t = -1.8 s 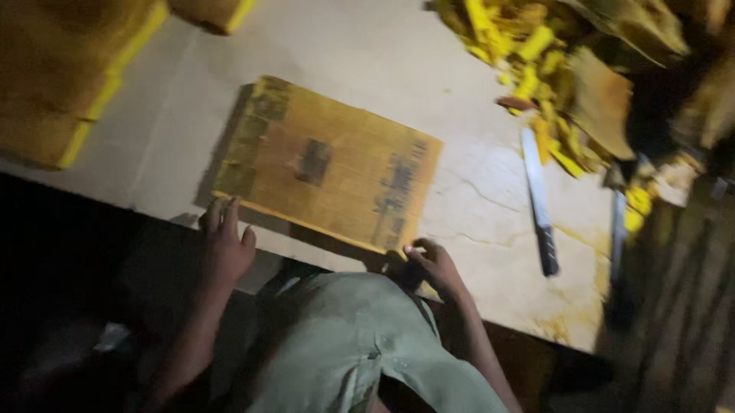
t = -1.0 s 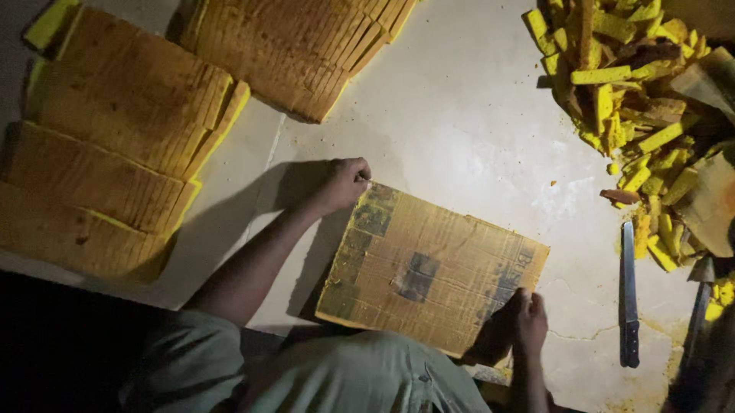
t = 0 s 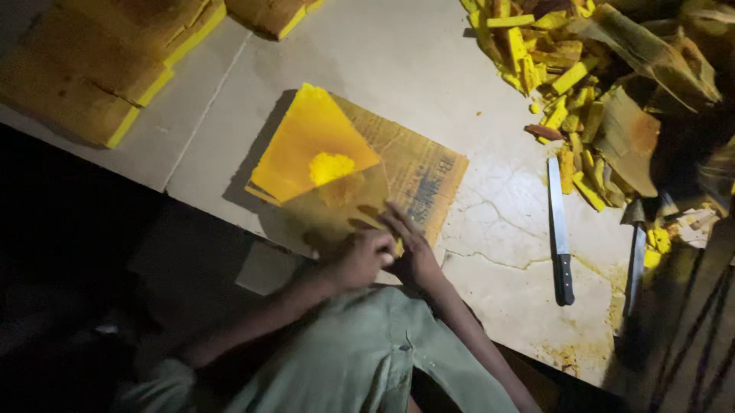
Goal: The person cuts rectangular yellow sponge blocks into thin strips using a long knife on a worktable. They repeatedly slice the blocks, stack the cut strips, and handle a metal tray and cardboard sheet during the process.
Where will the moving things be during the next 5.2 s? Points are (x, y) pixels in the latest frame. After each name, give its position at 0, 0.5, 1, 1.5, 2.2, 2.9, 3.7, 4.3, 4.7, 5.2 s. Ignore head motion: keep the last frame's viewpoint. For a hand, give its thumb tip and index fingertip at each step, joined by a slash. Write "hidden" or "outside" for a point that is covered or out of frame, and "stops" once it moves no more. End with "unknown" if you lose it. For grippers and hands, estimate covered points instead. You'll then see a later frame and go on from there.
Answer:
large yellow sponge slab: (345, 174) (350, 164) (358, 159) (370, 152) (352, 148) (352, 148) (333, 171) (320, 183) stops
brown printed paper sheet: (345, 212) (624, 168) hidden hidden hidden hidden hidden hidden hidden hidden
torn strip of printed paper: hidden (399, 136) (405, 143) (412, 141) (472, 125) hidden hidden hidden hidden hidden
left hand: (388, 258)/(387, 252) (345, 209)/(347, 200) (334, 98)/(333, 98) (346, 94)/(346, 92) (459, 90)/(466, 80) (502, 181)/(512, 165) (257, 229)/(258, 219) (253, 208)/(251, 204) (303, 228)/(303, 216) (401, 290)/(407, 268)
right hand: (386, 260)/(392, 224) (583, 191)/(595, 182) (482, 229)/(515, 208) (465, 233)/(500, 212) (505, 122)/(499, 115) (466, 169)/(456, 164) (437, 264)/(442, 263) (383, 283)/(385, 271) (438, 274)/(433, 265) (476, 261)/(473, 255)

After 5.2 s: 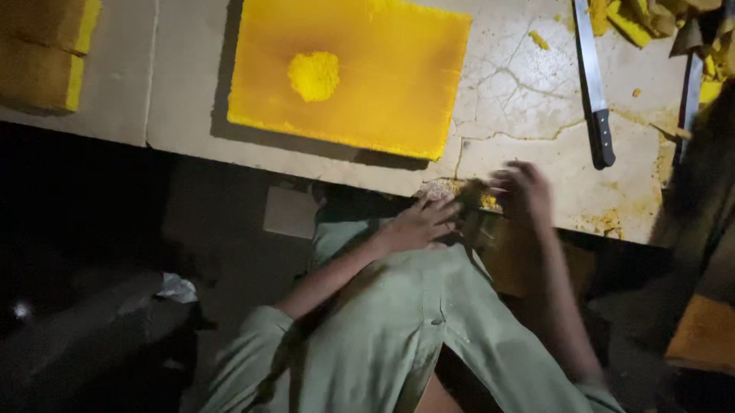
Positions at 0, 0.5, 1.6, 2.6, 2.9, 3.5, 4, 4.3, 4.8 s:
large yellow sponge slab: (348, 71) (371, 98) outside (385, 15) (394, 59) (359, 95) (374, 85) (387, 96) (388, 105)
long black-handled knife: (594, 80) (594, 80) (594, 80) (594, 80) (594, 80) (594, 80) (589, 111) (499, 96) (401, 62)
left hand: (432, 219)/(435, 195) (199, 146)/(223, 130) (355, 93)/(325, 68) (301, 10)/outside outside (317, 89)/(307, 48) (282, 110)/(260, 75) (293, 141)/(268, 91) (295, 169)/(271, 102)
right hand: (512, 170)/(508, 163) (477, 152)/(470, 152) (455, 239)/(456, 235) (495, 30)/(512, 2) outside (531, 89)/(565, 59) (558, 157)/(574, 142) (461, 158)/(477, 145) (389, 123)/(400, 117)

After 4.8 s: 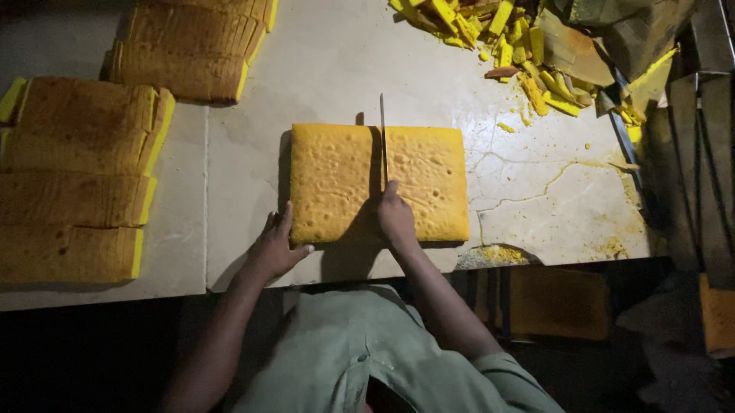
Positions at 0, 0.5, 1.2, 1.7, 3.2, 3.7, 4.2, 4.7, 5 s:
large yellow sponge slab: (378, 184) (377, 175) (381, 171) (376, 168) (384, 175) (382, 167) (362, 168) stops
long black-handled knife: (385, 155) (383, 138) (391, 157) (389, 257) (344, 163) (351, 231) (420, 123) (417, 121) (421, 130)
left hand: (313, 250)/(286, 201) (349, 229)/(361, 186) (358, 219)/(372, 186) (363, 233)/(363, 188) (309, 219)/(313, 189) (330, 224)/(316, 178) (312, 223)/(299, 177) (363, 231)/(363, 181) (382, 220)/(389, 194)
right hand: (382, 199)/(390, 192) (381, 187)/(388, 183) (397, 184)/(400, 185) (395, 289)/(400, 273) (346, 192)/(354, 190) (354, 261)/(359, 246) (416, 187)/(422, 177) (416, 178)/(421, 171) (416, 174)/(423, 169)

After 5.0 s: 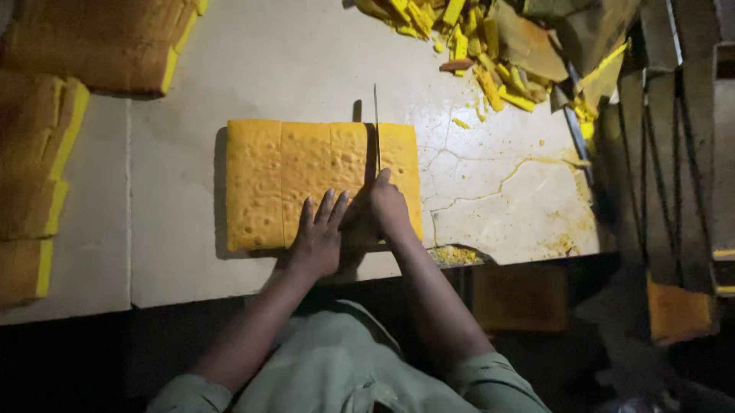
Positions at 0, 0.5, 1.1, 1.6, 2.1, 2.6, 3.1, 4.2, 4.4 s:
large yellow sponge slab: (323, 185) (318, 176) (336, 207) (481, 157) (516, 152) stops
long black-handled knife: (378, 143) (376, 202) (413, 265) (475, 208) (457, 177) (399, 221) (390, 249) (420, 239) (430, 259)
narrow yellow sponge block: hidden hidden hidden hidden (379, 184) (307, 193) (324, 241) stops
short yellow sponge offcut: hidden hidden hidden hidden hidden hidden hidden (381, 225) (393, 151)
left hand: (340, 245)/(347, 214) (353, 243)/(358, 206) (284, 225)/(278, 192) (440, 175)/(447, 125) (360, 162)/(350, 130) (375, 264)/(383, 224) (373, 260)/(367, 209) (390, 260)/(386, 252) (387, 210)/(390, 183)
right hand: (376, 186)/(384, 179) (381, 234)/(389, 220) (397, 315)/(410, 295) (435, 250)/(443, 247) (424, 224)/(432, 217) (398, 268)/(400, 260) (397, 301)/(404, 285) (409, 295)/(420, 278) (416, 309)/(427, 298)

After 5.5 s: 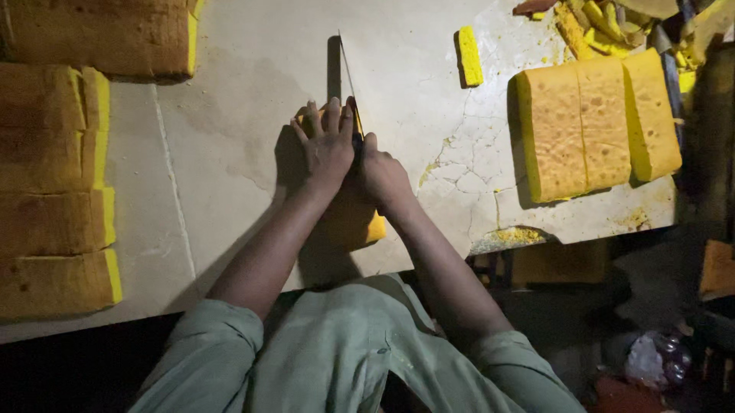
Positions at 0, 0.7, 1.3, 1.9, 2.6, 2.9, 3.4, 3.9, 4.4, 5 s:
long black-handled knife: (353, 98) (360, 118) (380, 191) (395, 250) (371, 233) (395, 142) (466, 101) (421, 220) (403, 183) (409, 193)
narrow yellow sponge block: (342, 174) (339, 160) (355, 173) (355, 182) (280, 83) (248, 65) (278, 108) (350, 237) stops
long yellow sponge strip: hidden hidden hidden (379, 148) (379, 148) (374, 117) outside stops
left hand: (351, 134)/(348, 101) (356, 129)/(347, 91) (375, 214)/(369, 180) (372, 210)/(370, 178) (294, 171)/(303, 150) (290, 111)/(257, 54) (322, 127)/(292, 58) (370, 255)/(383, 202) (401, 224)/(397, 198) (404, 224)/(395, 189)
right hand: (355, 167)/(370, 153) (379, 199)/(382, 175) (393, 250)/(399, 221) (404, 312)/(411, 278) (408, 276)/(418, 261) (440, 177)/(440, 184) (455, 167)/(463, 163) (431, 287)/(435, 266) (413, 251)/(420, 234) (416, 259)/(420, 239)

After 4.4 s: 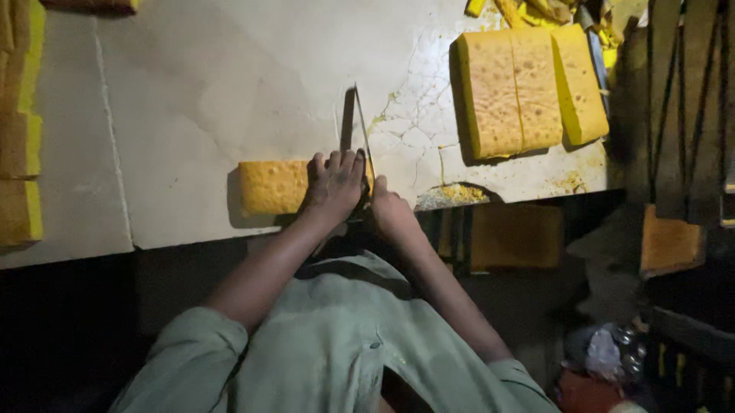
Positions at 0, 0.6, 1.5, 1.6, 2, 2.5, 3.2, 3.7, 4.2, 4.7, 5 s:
long black-handled knife: (365, 140) (372, 152) (381, 213) (383, 222) (358, 144) (364, 151) (350, 145) (358, 158) (362, 188) (373, 219) (347, 151)
narrow yellow sponge block: (305, 187) (310, 185) (314, 185) (312, 184) (314, 185) (317, 182) (317, 186) (322, 181) (324, 181) (328, 178) (326, 184)
left hand: (364, 179)/(359, 153) (366, 178)/(357, 142) (362, 180)/(353, 145) (362, 179)/(352, 145) (359, 175)/(349, 141) (357, 173)/(346, 139) (348, 177)/(341, 142) (351, 176)/(340, 141) (349, 176)/(337, 142) (349, 177)/(337, 143) (346, 174)/(331, 141)
right hand: (377, 209)/(384, 192) (380, 219)/(385, 199) (376, 267)/(394, 238) (383, 268)/(395, 256) (362, 230)/(380, 199) (367, 223)/(379, 189) (363, 193)/(354, 209) (352, 236)/(369, 205) (377, 246)/(383, 230) (368, 270)/(386, 252) (350, 201)/(351, 203)

